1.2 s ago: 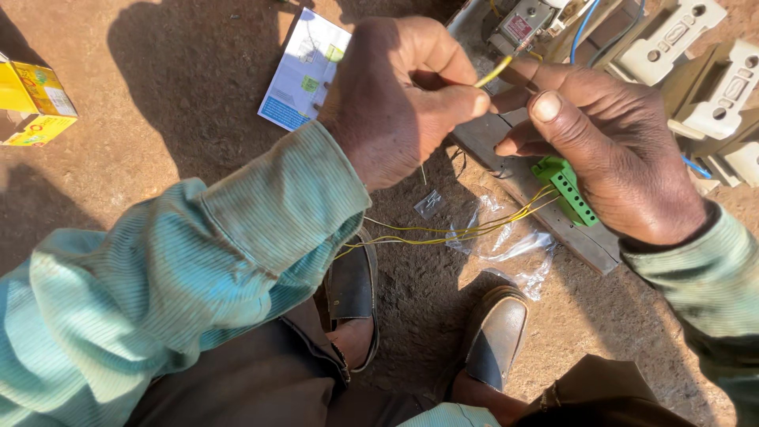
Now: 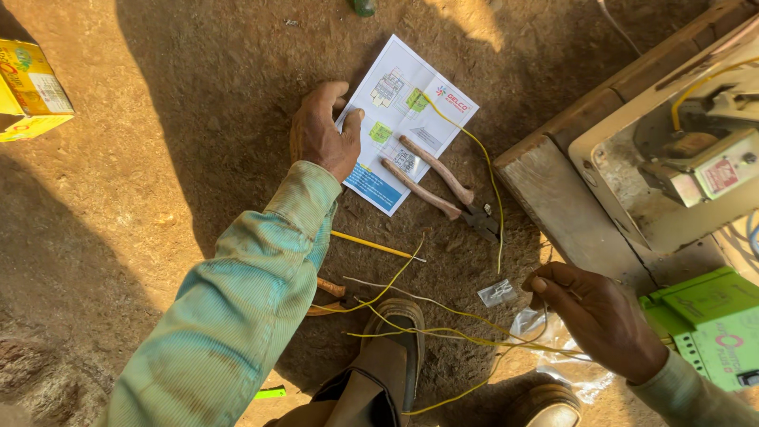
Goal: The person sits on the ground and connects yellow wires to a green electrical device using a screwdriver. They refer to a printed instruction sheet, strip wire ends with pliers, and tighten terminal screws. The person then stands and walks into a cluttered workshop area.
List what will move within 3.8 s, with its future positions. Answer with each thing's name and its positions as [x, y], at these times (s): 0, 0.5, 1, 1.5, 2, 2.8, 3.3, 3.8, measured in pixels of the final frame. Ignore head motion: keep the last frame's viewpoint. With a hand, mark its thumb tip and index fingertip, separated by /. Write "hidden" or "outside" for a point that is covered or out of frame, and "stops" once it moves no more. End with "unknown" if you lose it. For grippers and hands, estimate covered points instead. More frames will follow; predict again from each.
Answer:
loose yellow wire piece: [522, 345] [504, 352] [496, 363] [495, 364] [491, 366] [613, 304] [404, 279] [390, 268]
left hand: [367, 100]/[348, 66] [356, 119]/[344, 99] [358, 120]/[344, 102] [359, 123]/[343, 103] [420, 165]/[417, 143] [506, 313]/[508, 319] [397, 266]/[402, 230] outside
right hand: [539, 285]/[530, 292] [520, 284]/[518, 281] [513, 314]/[518, 308] [511, 320]/[513, 316] [507, 304]/[506, 299] outside [562, 307]/[558, 276] [655, 254]/[628, 219]

